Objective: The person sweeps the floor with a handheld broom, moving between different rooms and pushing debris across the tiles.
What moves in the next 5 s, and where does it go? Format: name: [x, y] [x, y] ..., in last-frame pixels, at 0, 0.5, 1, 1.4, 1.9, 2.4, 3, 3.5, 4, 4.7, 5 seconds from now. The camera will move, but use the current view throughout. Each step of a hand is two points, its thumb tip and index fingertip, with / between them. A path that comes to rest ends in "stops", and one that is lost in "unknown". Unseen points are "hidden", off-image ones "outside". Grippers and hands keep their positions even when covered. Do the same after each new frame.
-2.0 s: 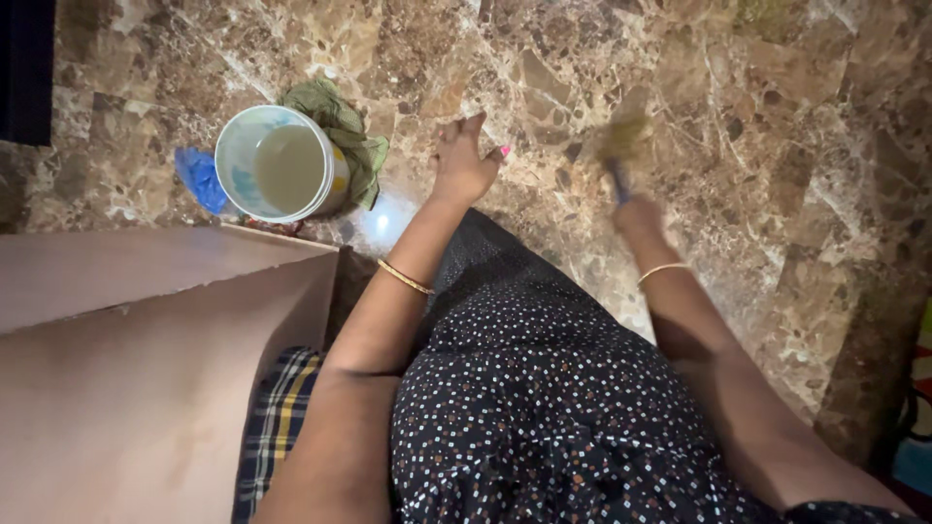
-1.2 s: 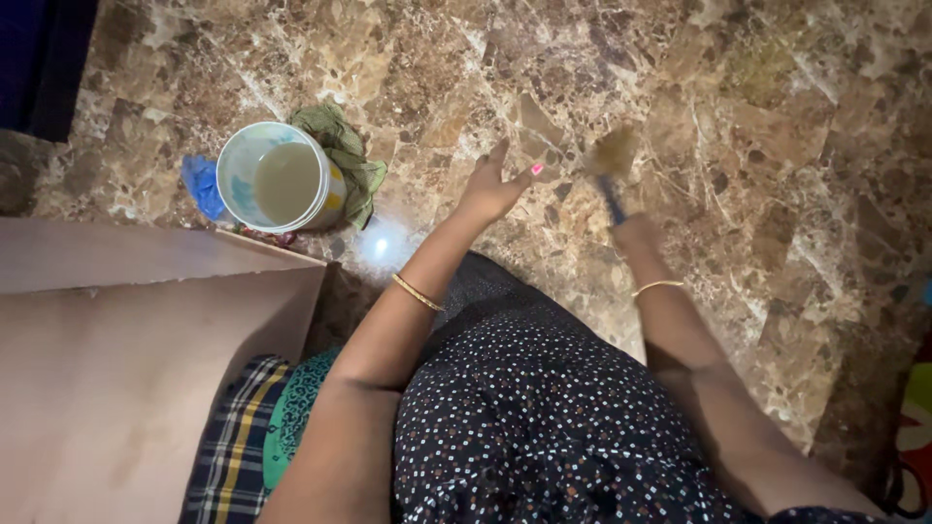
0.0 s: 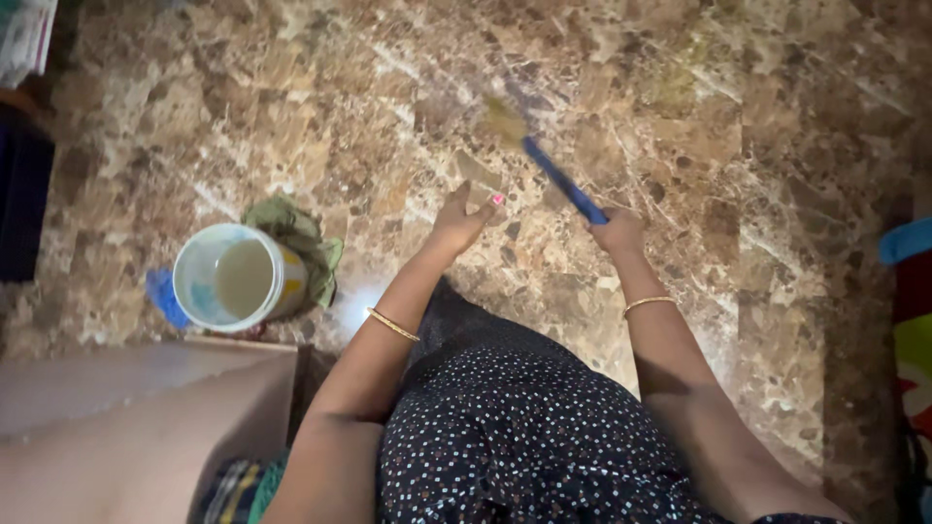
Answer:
grass broom with blue handle: [542, 160] [520, 221] [608, 158] [507, 135] [578, 140] [650, 74] [646, 40] [581, 98] [689, 60] [666, 10] [579, 19]
left hand: [494, 204]/[464, 181] [538, 141]/[510, 122] [506, 121]/[485, 106] [493, 103]/[478, 98] [515, 90]/[492, 86] [538, 53]/[507, 57] [556, 39]/[522, 45] [571, 45]/[534, 51] [589, 10]/[552, 22] outside outside
right hand: [588, 228]/[598, 218] [563, 246]/[572, 243] [604, 207]/[614, 207] [550, 198]/[559, 190] [594, 185]/[602, 187] [649, 123]/[661, 128] [664, 108]/[671, 108] [629, 141]/[636, 138] [694, 103]/[704, 102] [672, 59]/[677, 60] [629, 57]/[633, 56]

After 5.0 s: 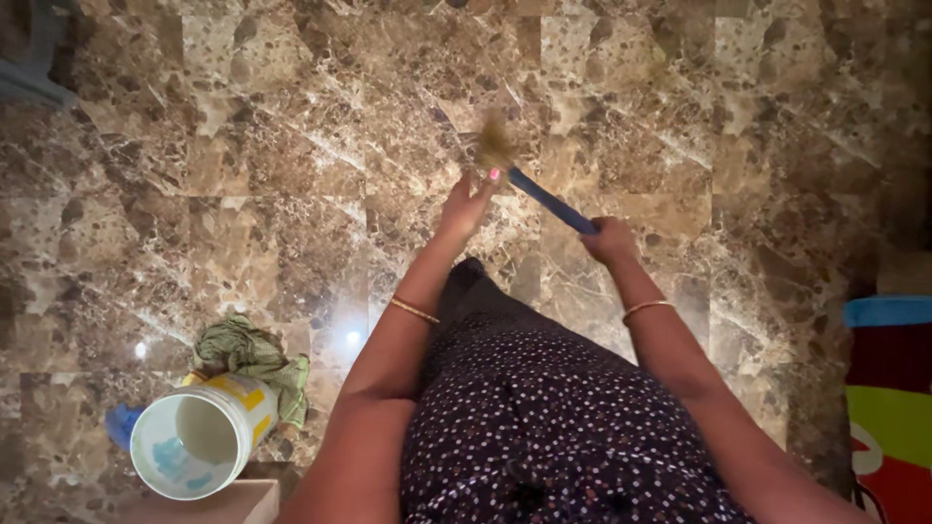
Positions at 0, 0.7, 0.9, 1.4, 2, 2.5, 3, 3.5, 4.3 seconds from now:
grass broom with blue handle: [530, 186] [549, 151] [608, 87] [595, 53] [588, 9] outside [503, 67] [564, 110] [528, 209]
left hand: [496, 176]/[469, 171] [525, 111]/[498, 110] [522, 90]/[492, 90] [542, 33]/[505, 35] [471, 60]/[435, 85] [460, 65]/[428, 92] [460, 73]/[429, 93] [445, 106]/[424, 117] [452, 190]/[432, 188]
right hand: [586, 238]/[591, 227] [606, 194]/[616, 187] [646, 152]/[662, 146] [664, 93]/[672, 91] [604, 51]/[615, 45] [612, 37]/[620, 30] [579, 87]/[579, 80] [598, 139]/[606, 135] [570, 235]/[578, 229]

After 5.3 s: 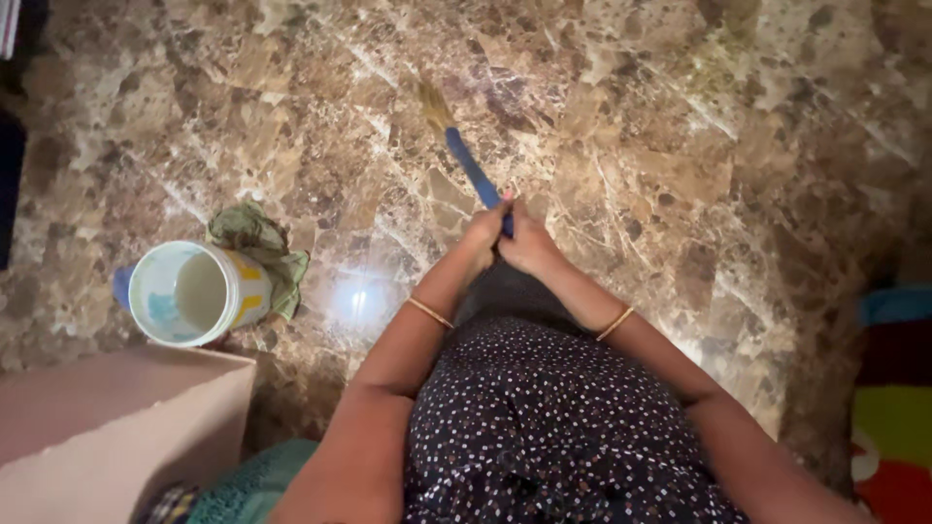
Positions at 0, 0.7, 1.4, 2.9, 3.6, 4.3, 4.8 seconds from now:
grass broom with blue handle: [465, 156] [422, 232] [442, 227] [323, 274] [319, 303] [318, 310] [341, 333]
left hand: [506, 204]/[506, 217] [422, 252]/[425, 257] [427, 243]/[429, 250] [325, 317]/[327, 323] [308, 347]/[310, 354] [315, 360]/[315, 363] [316, 395]/[315, 404]
right hand: [501, 227]/[512, 207] [552, 292]/[548, 273] [554, 242]/[552, 232] [519, 252]/[518, 239] [494, 258]/[495, 243] [487, 256]/[489, 240] [485, 262]/[488, 246]

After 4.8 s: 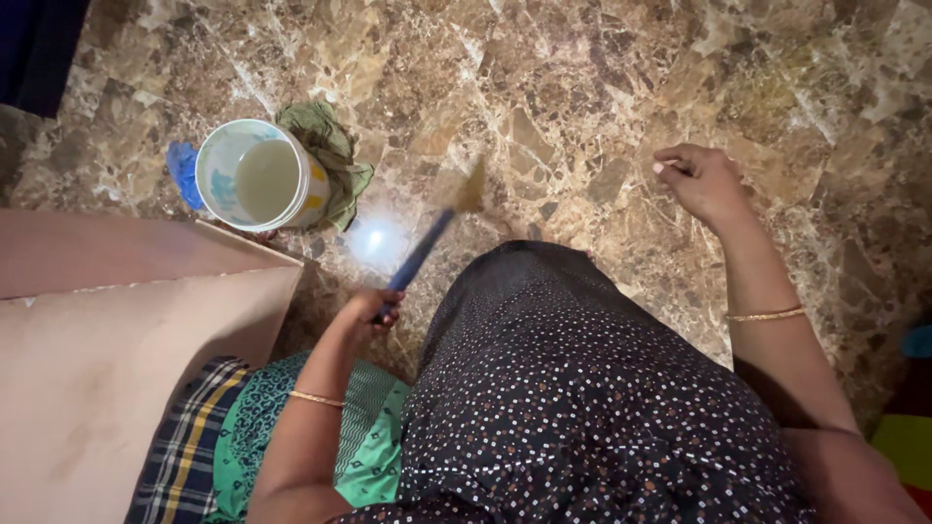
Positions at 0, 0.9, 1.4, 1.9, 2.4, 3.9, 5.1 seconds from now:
grass broom with blue handle: [433, 236] [532, 114] [619, 59] [531, 135] [609, 25] [359, 269] [428, 200]
left hand: [397, 293]/[395, 301] [556, 156]/[573, 183] [553, 108]/[518, 105] [506, 106]/[468, 116] [510, 99]/[477, 110] [374, 322]/[365, 330] [406, 241]/[394, 250]
right hand: [658, 170]/[659, 156] [550, 142]/[547, 163] [657, 73]/[649, 72] [543, 151]/[543, 156] [619, 82]/[619, 85] [396, 287]/[400, 284] [493, 209]/[492, 205]

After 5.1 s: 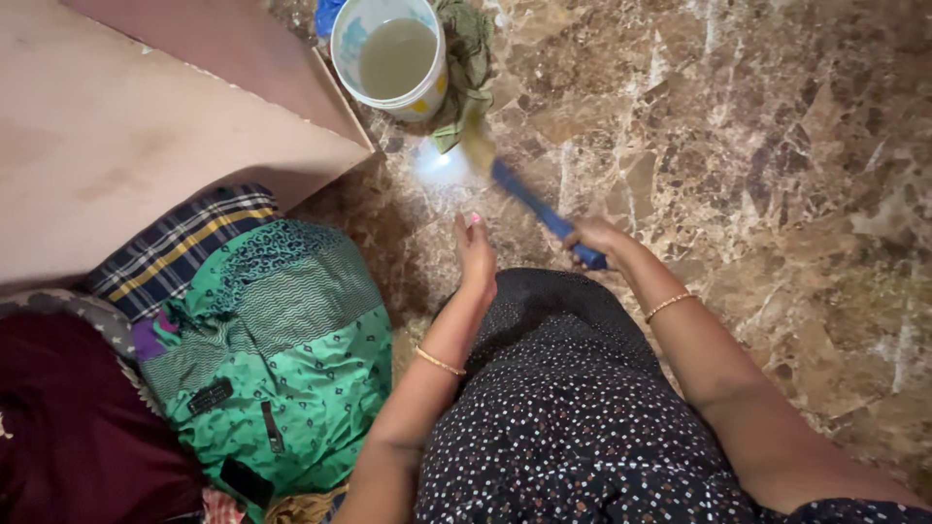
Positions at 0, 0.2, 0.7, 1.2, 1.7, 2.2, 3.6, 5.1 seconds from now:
grass broom with blue handle: [518, 189] [524, 236] [564, 239] [670, 141] [770, 200] [756, 55] [783, 104] outside
left hand: [475, 216]/[459, 211] [487, 204]/[467, 200] [521, 191]/[498, 187] [568, 160]/[543, 155] [604, 107]/[582, 110] [663, 60]/[643, 77] [791, 3]/[769, 28] outside
right hand: [565, 239]/[568, 234] [570, 256]/[570, 260] [627, 263]/[623, 256] [697, 220]/[703, 211] [728, 211]/[735, 217] [766, 160]/[766, 156] [803, 197]/[798, 204] [848, 76]/[842, 74]

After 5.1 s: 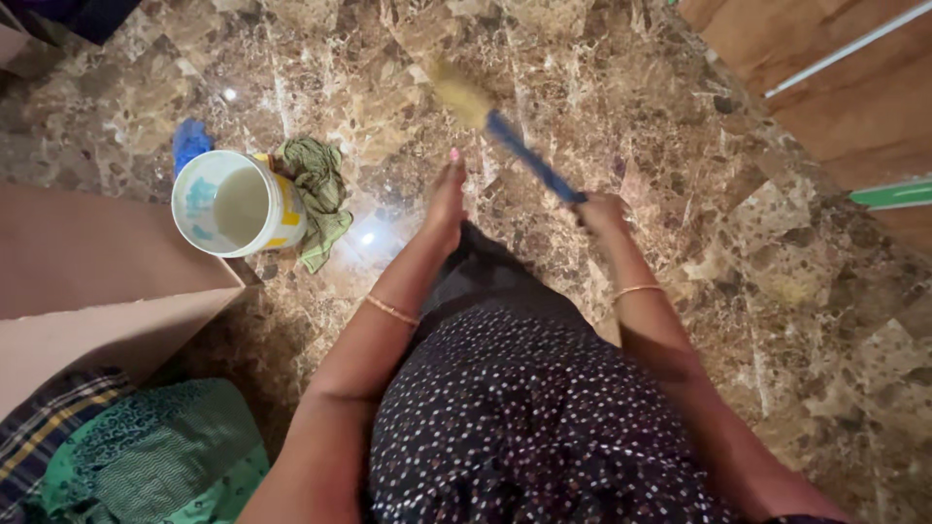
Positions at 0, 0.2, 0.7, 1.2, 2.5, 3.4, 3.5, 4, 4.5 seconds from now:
grass broom with blue handle: [508, 138] [622, 120] [500, 129] [536, 148] [580, 54] [598, 50] [556, 35] outside outside
left hand: [455, 155]/[458, 162] [461, 136]/[465, 143] [430, 95]/[443, 111] [410, 93]/[426, 110] [398, 67]/[414, 81] outside outside outside outside
right hand: [573, 207]/[572, 204] [623, 193]/[631, 191] [565, 188]/[565, 190] [557, 201]/[568, 202] [588, 125]/[596, 121] [603, 82]/[611, 93] [601, 67]/[608, 78] outside/[667, 3] outside

